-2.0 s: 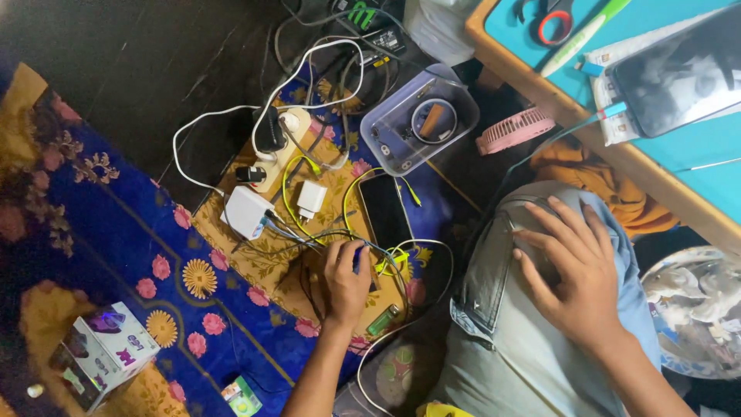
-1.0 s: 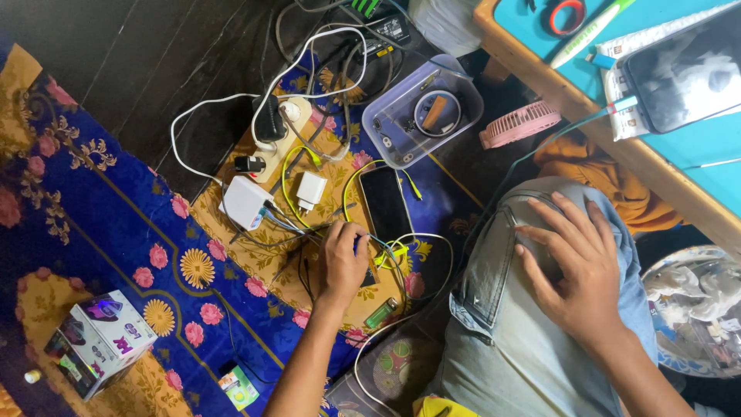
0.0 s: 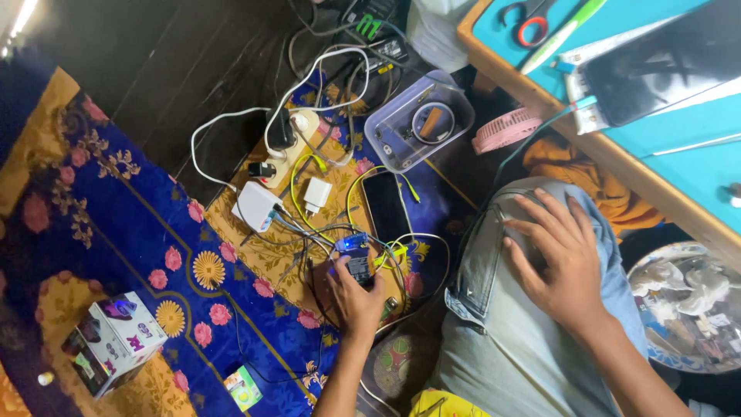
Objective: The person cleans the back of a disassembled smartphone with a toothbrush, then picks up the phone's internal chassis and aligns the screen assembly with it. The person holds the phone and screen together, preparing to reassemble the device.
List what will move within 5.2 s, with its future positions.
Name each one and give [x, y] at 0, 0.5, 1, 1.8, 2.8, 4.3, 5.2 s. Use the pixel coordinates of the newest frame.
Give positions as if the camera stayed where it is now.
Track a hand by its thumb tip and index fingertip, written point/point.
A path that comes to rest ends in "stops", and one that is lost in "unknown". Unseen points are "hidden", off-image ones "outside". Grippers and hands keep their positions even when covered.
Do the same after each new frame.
black phone battery: [359, 268] [425, 288] outside outside [694, 338] outside outside
left hand: [377, 275]/[349, 260] [412, 301]/[426, 276] outside outside [687, 339]/[680, 329] outside outside
right hand: [509, 241]/[507, 228] [533, 277]/[535, 239] outside outside outside outside outside

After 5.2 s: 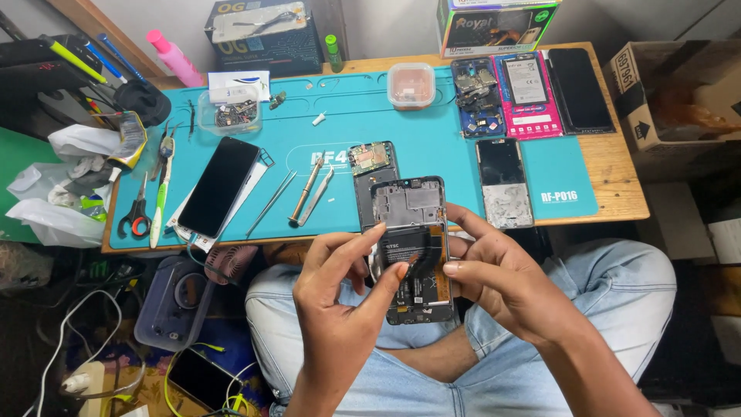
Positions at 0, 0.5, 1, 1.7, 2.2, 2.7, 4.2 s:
black phone battery: [413, 266] [419, 267] [416, 264] [419, 271] [418, 281] [418, 267] [419, 277]
phone chassis with screen and flex cables: [413, 250] [418, 248] [416, 245] [421, 256] [419, 264] [420, 256] [417, 256]
left hand: [403, 263]/[381, 226] [401, 264]/[377, 221] [395, 253]/[385, 209] [395, 271]/[405, 232] [397, 277]/[398, 248] [399, 280]/[392, 264] [387, 265]/[386, 251]

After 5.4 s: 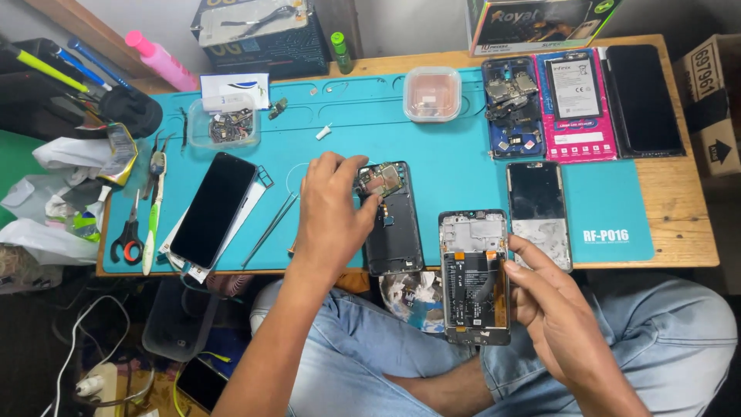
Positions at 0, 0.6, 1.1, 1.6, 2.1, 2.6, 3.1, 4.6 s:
black phone battery: [475, 290] [465, 310] [463, 336] [462, 354] [464, 351] [461, 356] [456, 358] [487, 367]
phone chassis with screen and flex cables: [475, 277] [463, 295] [461, 319] [460, 335] [461, 333] [457, 336] [453, 339] [483, 360]
green phone motherboard with metal shields: [380, 181] [466, 259] [464, 345] [449, 346] [451, 310] [443, 313] [437, 319] [460, 315]
left hand: [375, 192]/[367, 164] [441, 252]/[440, 234] [445, 302]/[448, 287] [436, 299]/[430, 281] [412, 286]/[415, 246] [415, 294]/[419, 254] [419, 299]/[417, 256] [433, 310]/[462, 272]
right hand: [513, 266]/[506, 235] [491, 296]/[480, 248] [490, 319]/[471, 261] [487, 328]/[492, 330] [494, 320]/[471, 352] [494, 326]/[483, 380] [488, 329]/[498, 398] [494, 284]/[463, 270]

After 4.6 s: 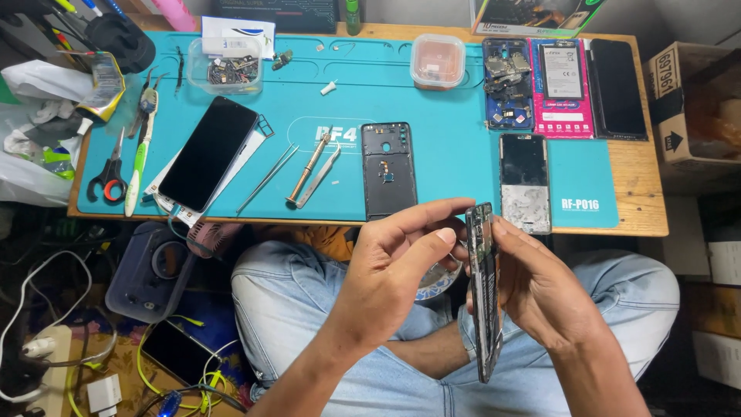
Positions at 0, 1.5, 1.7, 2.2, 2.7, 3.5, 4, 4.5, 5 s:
black phone battery: [487, 295] [467, 309] [470, 304] [475, 303] [476, 306] [475, 300] [462, 300] stops
phone chassis with screen and flex cables: [484, 290] [462, 289] [467, 286] [472, 279] [473, 280] [473, 274] [460, 278] stops
green phone motherboard with metal shields: [478, 231] [458, 244] [465, 240] [473, 236] [475, 236] [474, 234] [462, 237] stops
left hand: [449, 232]/[474, 203] [467, 250]/[466, 224] [446, 246]/[453, 217] [461, 285]/[461, 231] [457, 286]/[459, 234] [447, 266]/[472, 240] [449, 245]/[454, 240] [447, 241]/[446, 247] [451, 242]/[450, 245]
right hand: [492, 229]/[462, 219] [481, 265]/[456, 232] [483, 260]/[461, 230] [473, 261]/[469, 230] [467, 259]/[470, 235] [464, 254]/[468, 235] [470, 262]/[455, 230] [473, 257]/[452, 236] [473, 256]/[457, 236]

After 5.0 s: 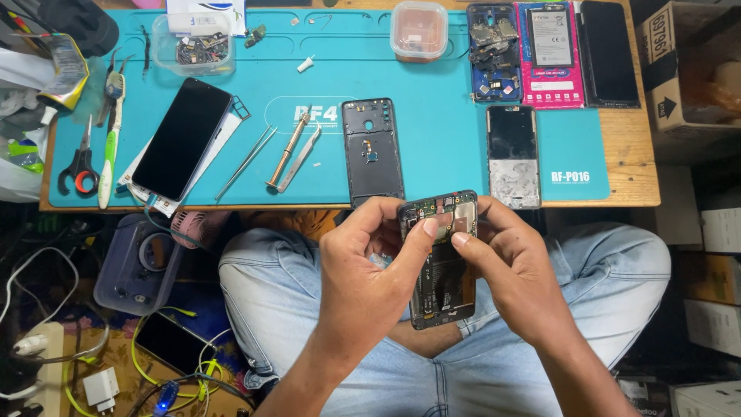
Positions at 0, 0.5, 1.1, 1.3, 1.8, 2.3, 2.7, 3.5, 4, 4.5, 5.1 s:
black phone battery: [441, 280] [441, 280] [441, 278] [443, 279] [439, 279] [441, 279] [434, 277] [439, 275] [440, 275] [442, 278] [439, 227]
phone chassis with screen and flex cables: [440, 259] [440, 258] [441, 257] [442, 258] [438, 257] [441, 257] [433, 256] [438, 255] [436, 254] [427, 250] [427, 201]
green phone motherboard with metal shields: [441, 218] [442, 216] [442, 215] [444, 215] [440, 214] [442, 214] [433, 212] [439, 212] [436, 212] [427, 211] [425, 165]
left hand: [430, 220]/[429, 224] [430, 217]/[428, 222] [431, 216]/[434, 219] [435, 216]/[435, 218] [431, 214]/[431, 217] [433, 214]/[436, 214] [421, 210]/[420, 213] [427, 217]/[426, 215] [425, 218]/[423, 213] [436, 229]/[412, 189] [434, 180]/[413, 142]
right hand: [456, 234]/[440, 214] [457, 235]/[442, 218] [458, 233]/[442, 217] [457, 231]/[443, 217] [456, 238]/[442, 212] [457, 232]/[443, 211] [461, 241]/[440, 197] [463, 229]/[441, 207] [459, 230]/[441, 203] [450, 229]/[432, 202] [446, 182]/[430, 163]

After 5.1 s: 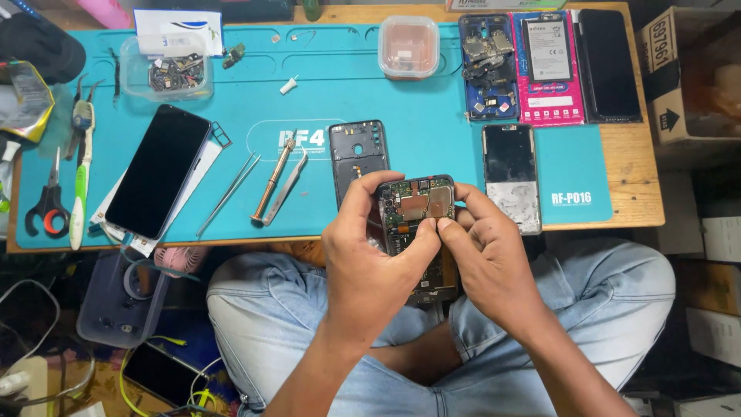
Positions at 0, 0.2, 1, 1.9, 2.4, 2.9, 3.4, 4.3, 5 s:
black phone battery: [435, 269] [433, 242] [426, 226] [422, 241] [428, 241] [416, 241] [421, 241] [434, 257] [430, 248]
phone chassis with screen and flex cables: [421, 241] [418, 216] [420, 204] [417, 217] [420, 217] [407, 215] [412, 217] [430, 239] [430, 232]
green phone motherboard with metal shields: [418, 202] [415, 179] [418, 162] [416, 170] [417, 171] [405, 172] [409, 174] [422, 193] [431, 169]
left hand: [428, 221]/[404, 182] [425, 197]/[402, 160] [411, 174]/[407, 141] [407, 182]/[404, 151] [405, 187]/[403, 152] [406, 188]/[393, 146] [410, 191]/[396, 152] [390, 185]/[397, 185] [391, 216]/[444, 202]
right hand: [441, 217]/[424, 195] [439, 197]/[420, 178] [439, 180]/[417, 165] [434, 188]/[421, 167] [435, 188]/[422, 168] [432, 195]/[414, 163] [429, 191]/[414, 167] [434, 200]/[417, 191] [448, 180]/[426, 164]

